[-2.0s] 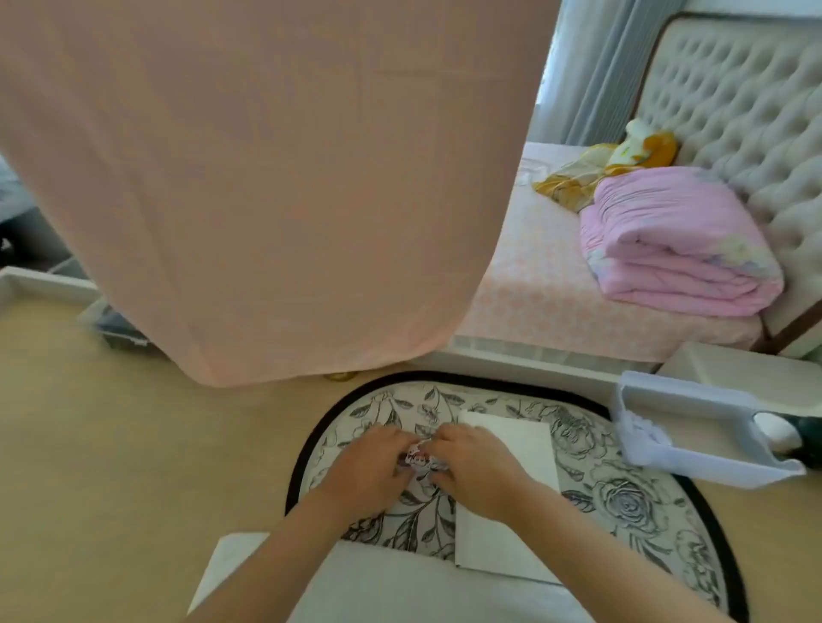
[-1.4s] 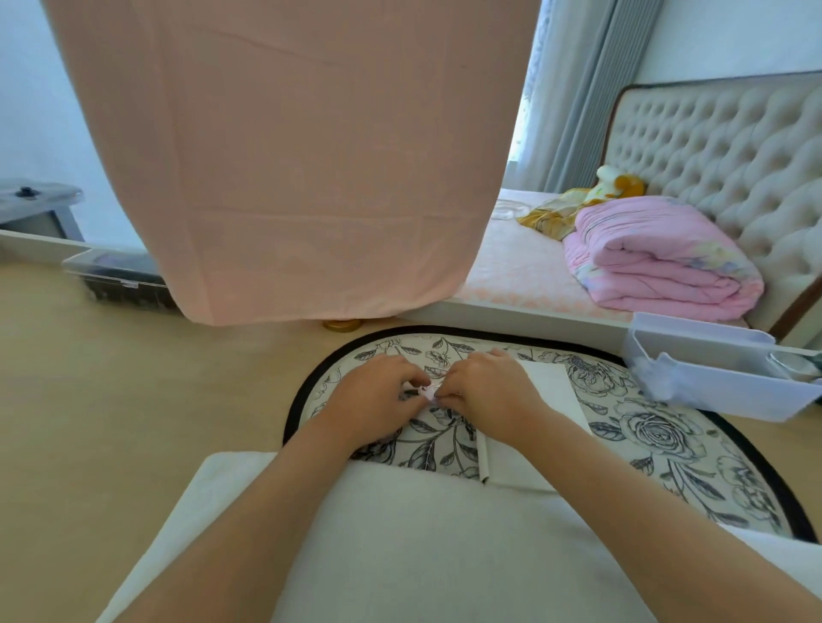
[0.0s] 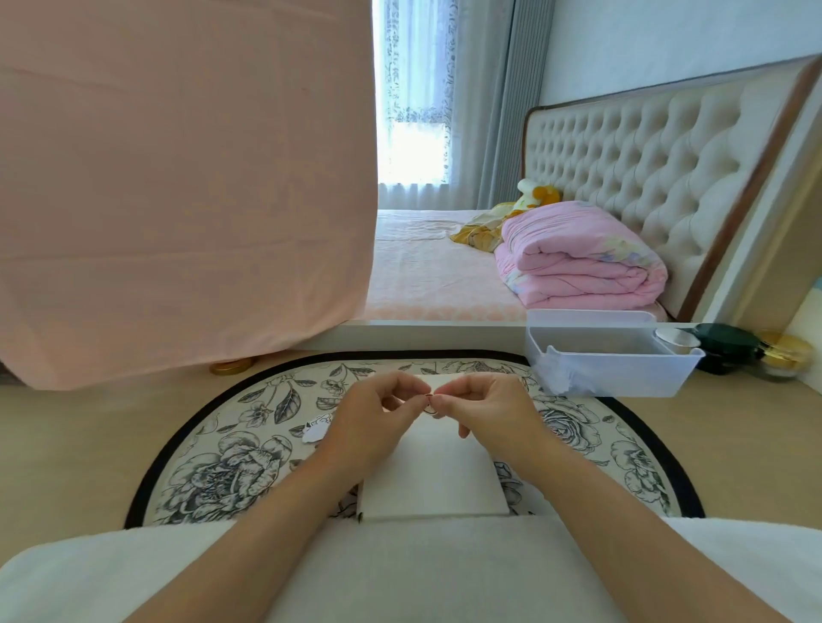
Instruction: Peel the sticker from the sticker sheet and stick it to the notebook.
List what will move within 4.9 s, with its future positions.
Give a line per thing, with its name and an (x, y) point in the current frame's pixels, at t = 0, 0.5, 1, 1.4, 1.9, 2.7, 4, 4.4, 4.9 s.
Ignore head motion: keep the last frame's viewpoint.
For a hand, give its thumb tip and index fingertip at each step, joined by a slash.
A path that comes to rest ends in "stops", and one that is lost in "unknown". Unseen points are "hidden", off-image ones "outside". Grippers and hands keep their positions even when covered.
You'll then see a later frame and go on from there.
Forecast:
red and white cartoon sticker: (429, 402) (416, 401) (409, 399) (415, 400) (418, 403) (420, 400) (426, 392) (425, 396) (425, 402)
left hand: (426, 397)/(429, 393) (421, 400)/(419, 408) (411, 393)/(413, 403) (420, 398)/(424, 411) (421, 394)/(424, 407) (423, 398)/(426, 410) (426, 396)/(420, 393) (424, 397)/(431, 404) (422, 398)/(423, 412)
right hand: (433, 401)/(436, 400) (431, 401)/(429, 405) (426, 396)/(416, 402) (430, 401)/(424, 408) (433, 397)/(421, 408) (434, 398)/(426, 411) (441, 388)/(437, 406) (432, 393)/(428, 407) (432, 395)/(429, 407)

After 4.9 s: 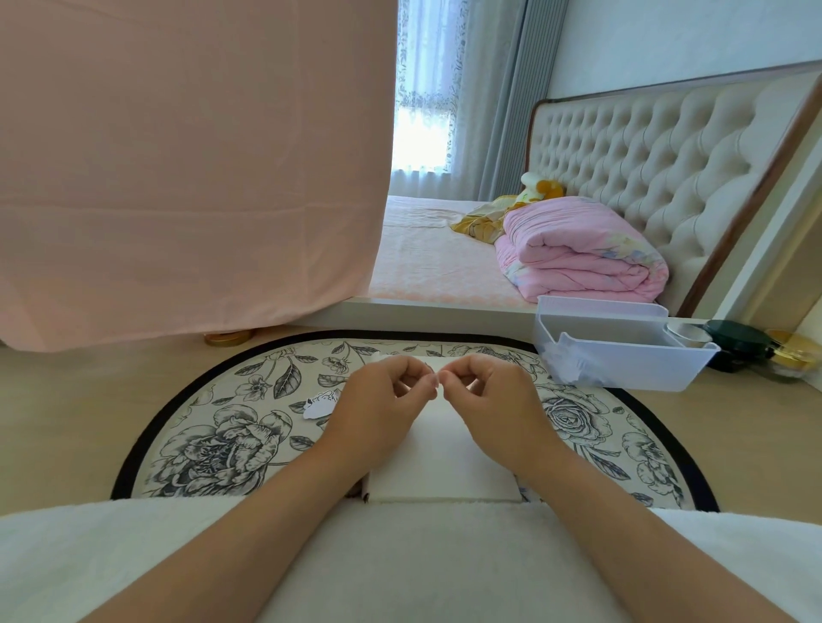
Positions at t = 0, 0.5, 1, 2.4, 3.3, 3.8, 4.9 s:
red and white cartoon sticker: (435, 382) (440, 373) (499, 353) (408, 338) (428, 339) (397, 357) (393, 360)
left hand: (432, 377)/(433, 392) (442, 371)/(441, 386) (483, 356)/(486, 369) (392, 343)/(397, 341) (384, 356)/(385, 332) (394, 370)/(392, 345) (394, 370)/(398, 366)
right hand: (444, 375)/(440, 387) (448, 369)/(445, 376) (566, 314)/(569, 326) (418, 338)/(418, 346) (437, 334)/(436, 338) (393, 347)/(399, 353) (392, 357)/(400, 342)

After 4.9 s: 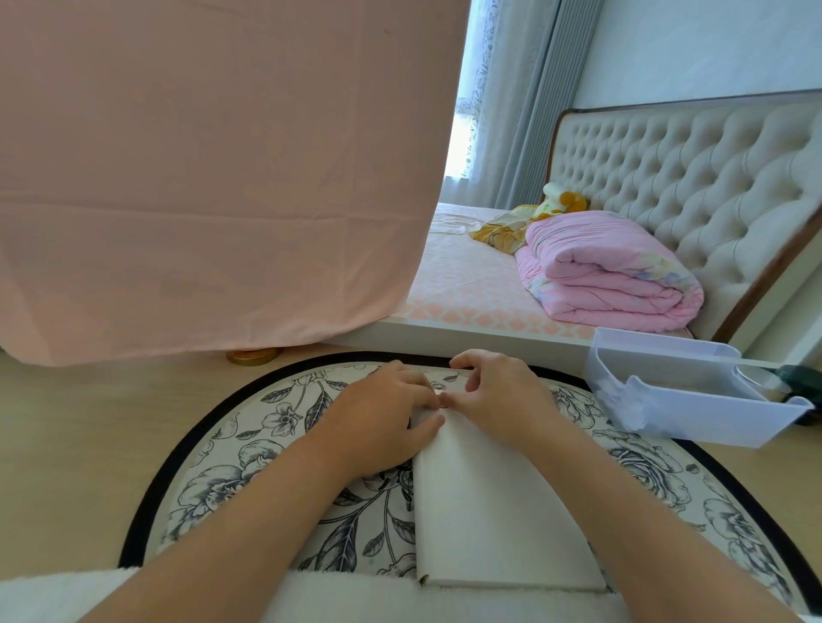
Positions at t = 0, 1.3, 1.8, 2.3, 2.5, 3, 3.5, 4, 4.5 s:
red and white cartoon sticker: (439, 396) (445, 403) (443, 404) (447, 401) (452, 404) hidden hidden hidden (449, 412)
round white cartoon sticker: (363, 454) (363, 454) (363, 454) (363, 454) (363, 454) (363, 454) (356, 448) (354, 441) (407, 416)
left hand: (444, 410)/(445, 403) (431, 410)/(440, 408) (433, 412)/(444, 406) (439, 414)/(453, 400) (439, 412)/(453, 404) (379, 400)/(394, 385) (343, 442)/(350, 431) (357, 438)/(355, 438) (395, 397)/(414, 390)
right hand: (438, 391)/(445, 374) (464, 420)/(451, 412) (462, 424)/(438, 402) (461, 423)/(446, 405) (468, 424)/(457, 421) (428, 410)/(411, 398) (342, 458)/(350, 424) (352, 435)/(365, 440) (421, 425)/(419, 416)

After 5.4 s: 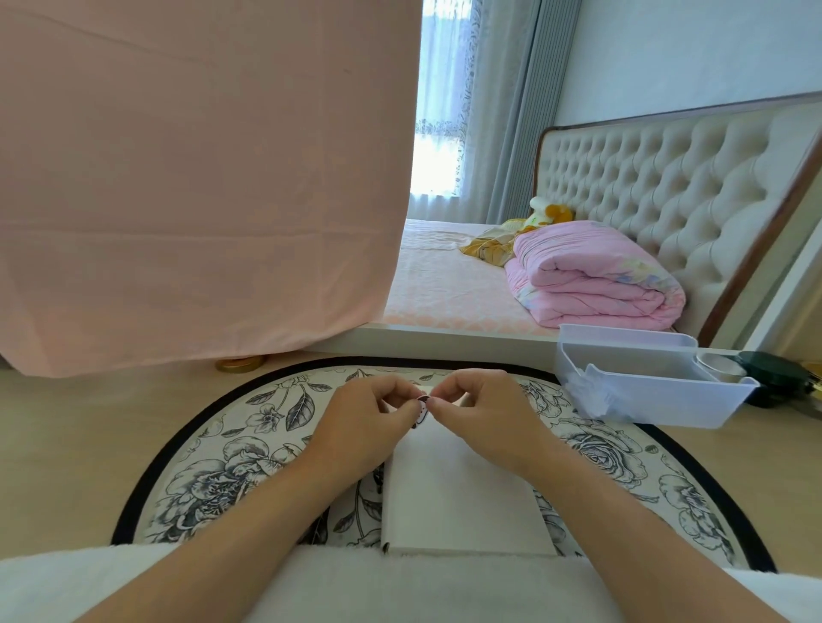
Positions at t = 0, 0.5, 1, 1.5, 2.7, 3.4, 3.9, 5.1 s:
round white cartoon sticker: (421, 410) (423, 413) (424, 406) (420, 401) (424, 402) (419, 396) (425, 401) (421, 391)
left hand: (418, 402)/(427, 405) (422, 407)/(426, 417) (420, 405)/(422, 416) (414, 397)/(418, 407) (421, 403)/(422, 416) (426, 397)/(418, 390) (422, 395)/(426, 404) (417, 393)/(418, 404)

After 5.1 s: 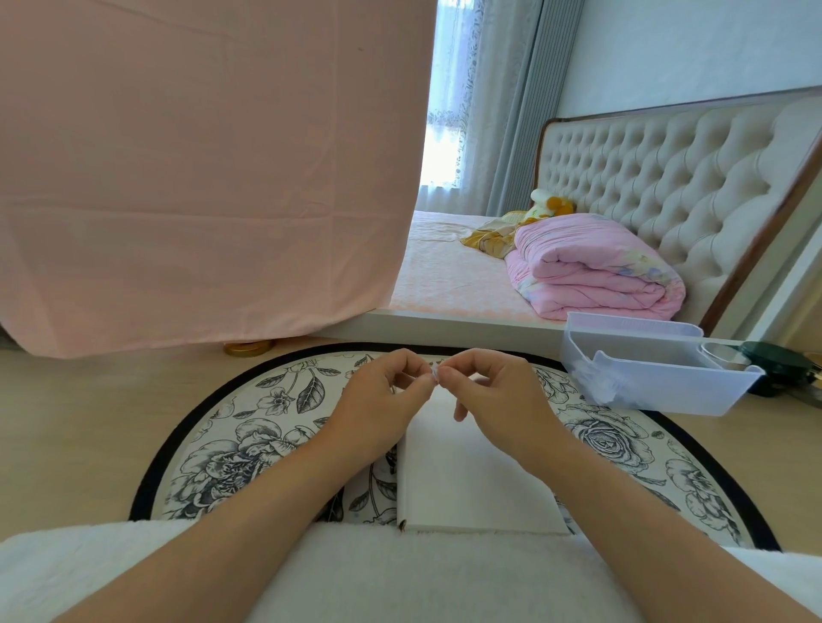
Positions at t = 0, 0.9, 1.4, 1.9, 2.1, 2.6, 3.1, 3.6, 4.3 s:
round white cartoon sticker: (434, 374) (512, 349) (507, 360) (442, 361) (439, 356) (442, 353) (444, 379) (464, 362) (452, 381)
left hand: (430, 376)/(431, 386) (496, 350)/(491, 367) (489, 363)/(494, 380) (436, 362)/(440, 379) (435, 349)/(440, 370) (430, 364)/(435, 379) (431, 381)/(427, 395) (440, 385)/(438, 352) (434, 402)/(433, 365)
right hand: (442, 371)/(438, 379) (604, 315)/(603, 324) (577, 330)/(567, 317) (448, 361)/(452, 365) (445, 355)/(449, 360) (453, 353)/(447, 362) (450, 374)/(453, 373) (475, 358)/(475, 363) (449, 373)/(459, 379)

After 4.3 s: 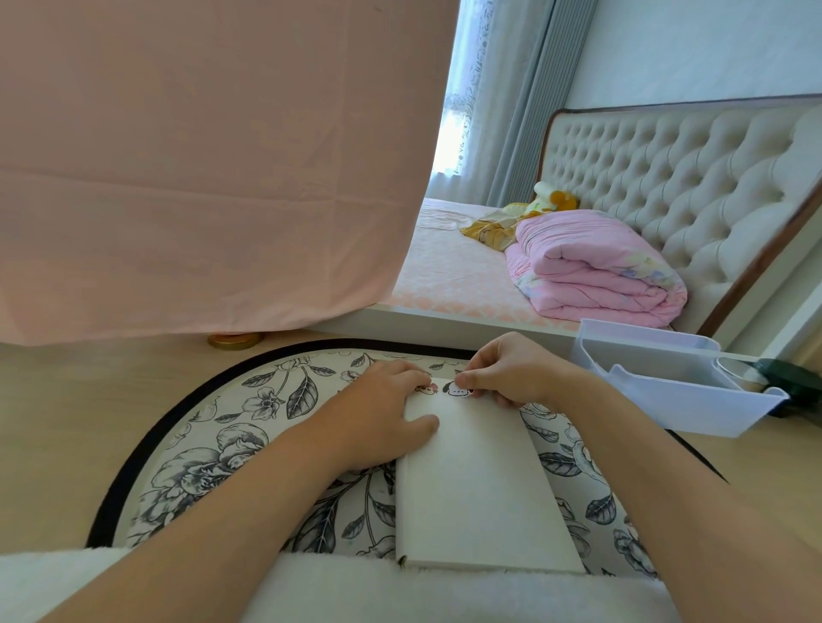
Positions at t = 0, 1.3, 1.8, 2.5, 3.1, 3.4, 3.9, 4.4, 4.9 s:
left hand: (437, 412)/(437, 371) (450, 423)/(467, 382) (472, 424)/(474, 387) (470, 423)/(465, 389) (471, 421)/(468, 388) (467, 413)/(460, 385) (355, 391)/(375, 365) (345, 425)/(350, 400) (352, 413)/(347, 421)
right hand: (454, 380)/(465, 388) (475, 406)/(461, 389) (476, 411)/(464, 391) (473, 411)/(457, 389) (482, 416)/(459, 396) (492, 414)/(480, 414) (406, 413)/(385, 396) (338, 427)/(341, 400) (346, 430)/(361, 411)

